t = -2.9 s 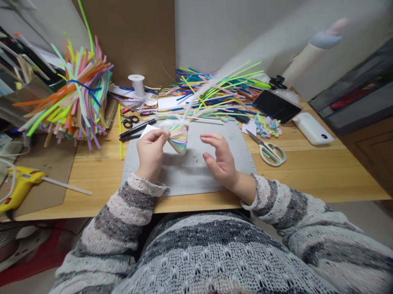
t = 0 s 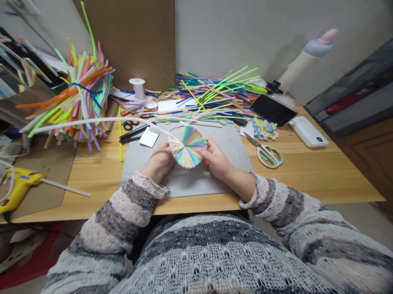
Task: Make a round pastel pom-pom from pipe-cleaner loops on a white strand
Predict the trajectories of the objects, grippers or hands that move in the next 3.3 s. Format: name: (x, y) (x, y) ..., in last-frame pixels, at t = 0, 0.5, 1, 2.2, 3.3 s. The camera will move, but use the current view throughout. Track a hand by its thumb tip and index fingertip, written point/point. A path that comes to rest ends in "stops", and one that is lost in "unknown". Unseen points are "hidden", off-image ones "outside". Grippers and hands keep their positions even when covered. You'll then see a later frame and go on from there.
right hand: (197, 150)/(195, 142) (211, 144)/(209, 134) (191, 163)/(182, 148) (191, 169)/(180, 158) (189, 161)/(186, 138)

